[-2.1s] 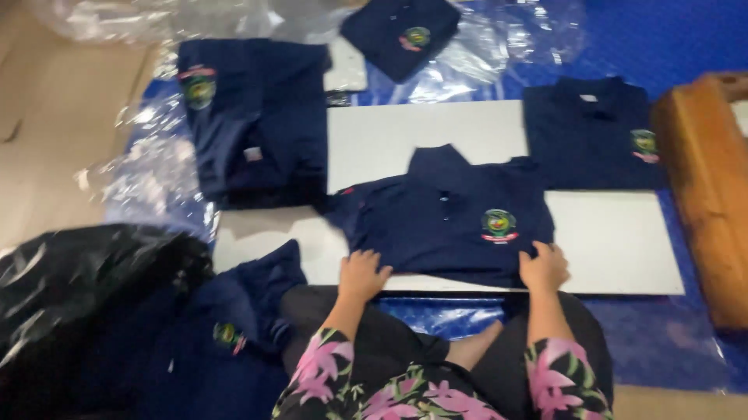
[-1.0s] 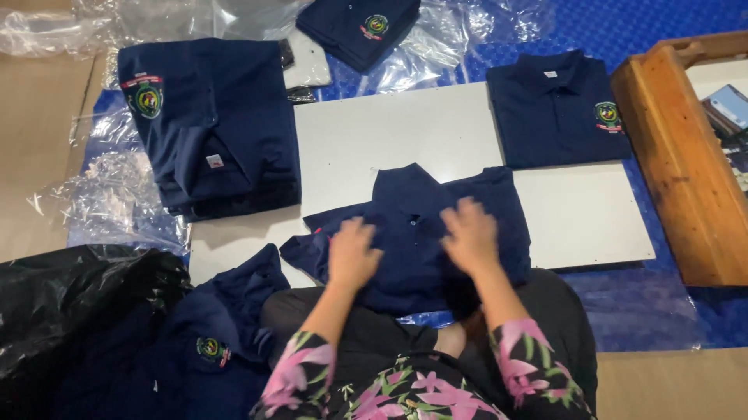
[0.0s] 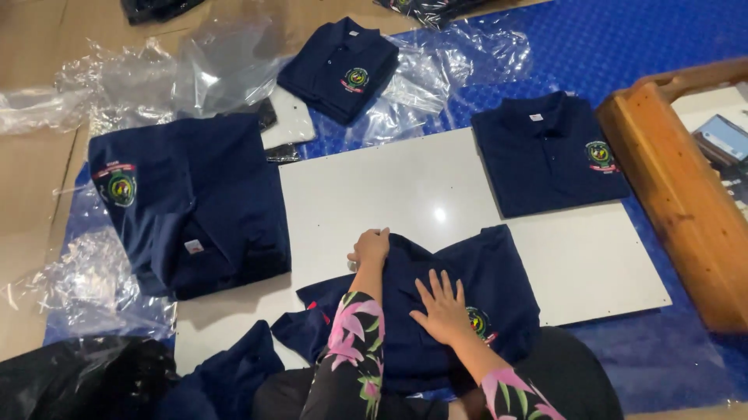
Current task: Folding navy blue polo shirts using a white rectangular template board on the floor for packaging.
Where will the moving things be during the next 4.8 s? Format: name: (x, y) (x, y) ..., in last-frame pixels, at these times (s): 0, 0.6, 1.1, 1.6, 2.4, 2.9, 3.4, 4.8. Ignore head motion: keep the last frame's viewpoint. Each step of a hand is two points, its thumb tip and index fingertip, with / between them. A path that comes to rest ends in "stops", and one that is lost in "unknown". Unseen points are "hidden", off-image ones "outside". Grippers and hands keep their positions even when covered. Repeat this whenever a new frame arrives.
left hand: (386, 227)/(380, 233) (374, 253)/(346, 232) (405, 373)/(396, 320) (404, 366)/(404, 338) (414, 315)/(411, 312) (405, 314)/(409, 317) (407, 336)/(412, 337) (410, 330)/(410, 335)
right hand: (412, 311)/(417, 281) (409, 309)/(415, 278) (414, 283)/(427, 262) (405, 329)/(420, 317) (424, 317)/(424, 313) (419, 322)/(418, 316) (417, 335)/(419, 334) (415, 341)/(417, 335)

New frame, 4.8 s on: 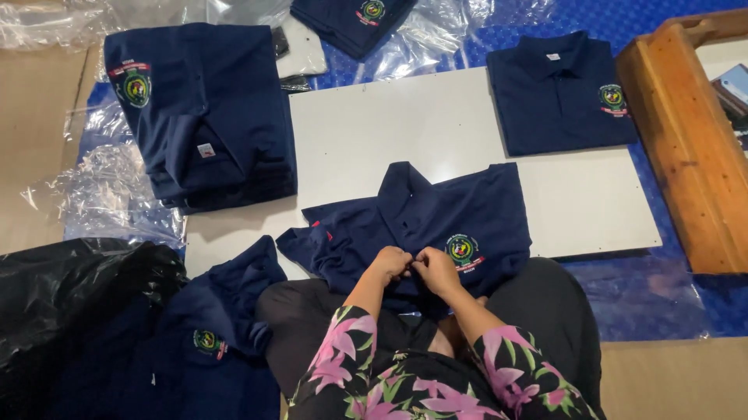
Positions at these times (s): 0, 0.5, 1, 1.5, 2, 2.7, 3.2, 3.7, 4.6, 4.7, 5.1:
left hand: (411, 259)/(411, 264) (408, 262)/(407, 266) (413, 263)/(405, 265) (410, 238)/(410, 235) (409, 241)/(411, 242) (409, 241)/(408, 241) (404, 245)/(406, 242) (402, 245)/(403, 242) (409, 241)/(397, 235) stops
right hand: (415, 264)/(418, 260) (412, 261)/(414, 257) (413, 241)/(420, 232) (422, 244)/(423, 237) (418, 242)/(421, 239) (416, 242)/(418, 238) (407, 247)/(409, 243) (410, 246)/(408, 245) (411, 248)/(414, 247) stops

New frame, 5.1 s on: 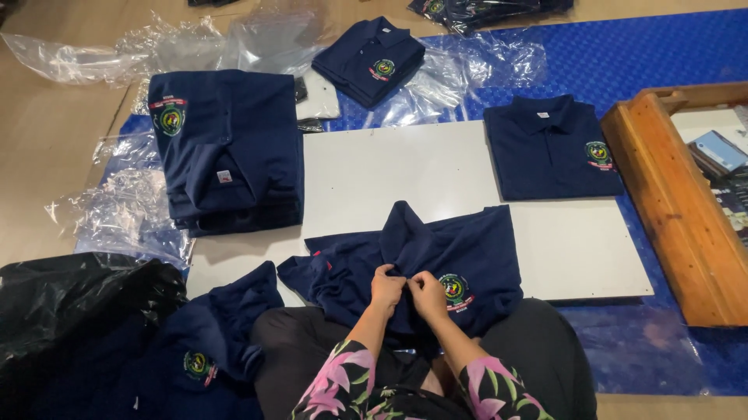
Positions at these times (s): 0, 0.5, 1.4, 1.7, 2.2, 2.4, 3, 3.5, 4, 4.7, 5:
navy blue polo shirt: (408, 274) (407, 274) (406, 279) (430, 265) (449, 263) (448, 263) (447, 264) (446, 259) (437, 253) (440, 256) (443, 257)
left hand: (406, 280)/(391, 267) (405, 282)/(399, 270) (394, 282)/(388, 273) (337, 286)/(320, 265) (350, 267)/(338, 246) (358, 271)/(349, 254) (338, 273)/(330, 268) (336, 249)/(328, 258) (329, 253)/(329, 251) (323, 259)/(323, 251) (312, 249)/(310, 252)
right hand: (408, 280)/(412, 282) (409, 279)/(409, 283) (409, 286)/(413, 284) (456, 253)/(458, 248) (391, 296)/(381, 279) (387, 307)/(377, 293) (380, 291)/(381, 287) (364, 245)/(364, 234) (354, 261)/(347, 233) (345, 232)/(357, 229) (334, 214)/(348, 218)

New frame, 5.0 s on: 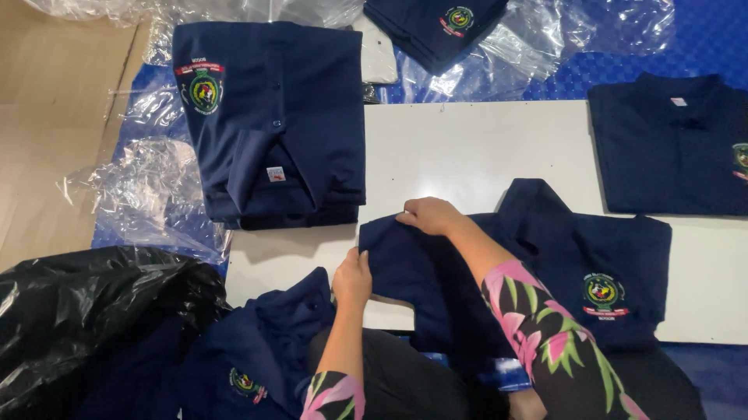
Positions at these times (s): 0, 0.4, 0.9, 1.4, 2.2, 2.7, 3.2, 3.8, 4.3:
navy blue polo shirt: (528, 280) (523, 278) (524, 277) (522, 271) (517, 277) (517, 279) (514, 281) (487, 282) (493, 278)
left hand: (365, 253)/(361, 253) (362, 248)/(347, 250) (356, 247)/(342, 246) (416, 256)/(415, 234) (416, 266)/(401, 232) (493, 285)/(483, 246) (487, 292)/(471, 254) (469, 305)/(450, 265) (469, 303)/(449, 263)
right hand: (396, 215)/(408, 218) (393, 217)/(407, 215) (392, 214)/(404, 211) (429, 236)/(425, 232) (456, 271)/(468, 237) (519, 238)/(527, 221) (518, 242)/(525, 223) (622, 229)/(600, 208) (632, 223)/(632, 216)

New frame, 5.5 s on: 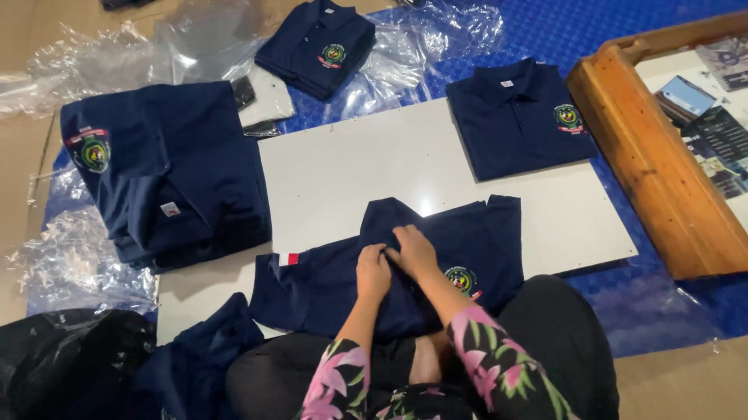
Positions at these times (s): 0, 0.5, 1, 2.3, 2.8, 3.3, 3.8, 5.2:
left hand: (380, 255)/(385, 246) (408, 239)/(404, 236) (419, 251)/(415, 244) (410, 209)/(404, 216) (381, 220)/(382, 205) (390, 226)/(388, 227) (363, 217)/(358, 221) (353, 235)/(353, 237)
right hand: (389, 251)/(394, 231) (421, 248)/(423, 236) (418, 228)/(423, 225) (433, 229)/(433, 225) (405, 233)/(411, 220) (425, 226)/(426, 225) (391, 252)/(398, 250) (397, 213)/(395, 214)

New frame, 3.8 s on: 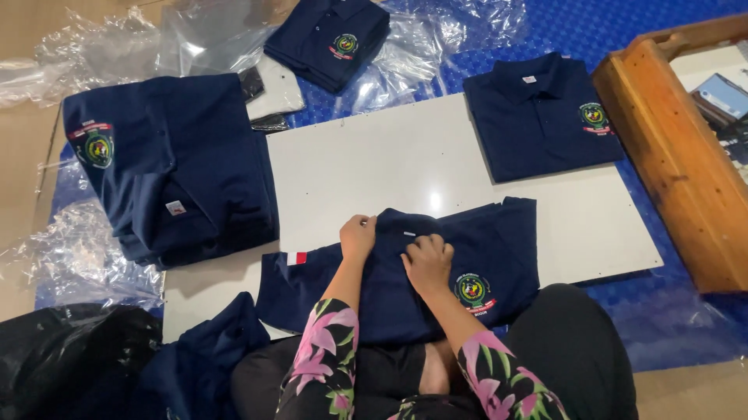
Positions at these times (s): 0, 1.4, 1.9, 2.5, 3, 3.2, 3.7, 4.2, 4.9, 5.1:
left hand: (375, 217)/(369, 220) (364, 236)/(363, 237) (370, 228)/(362, 230) (374, 250)/(365, 259) (423, 283)/(422, 261) (437, 314)/(437, 285) (427, 301)/(428, 283) (393, 263)/(392, 258) (394, 262)/(381, 233) (388, 261)/(377, 231)
right hand: (402, 255)/(410, 253) (410, 214)/(408, 215) (409, 211)/(410, 214) (416, 209)/(419, 211) (448, 215)/(441, 212) (436, 246)/(434, 234) (418, 220)/(420, 212) (425, 258)/(434, 255) (427, 253)/(427, 221) (432, 243)/(433, 214)

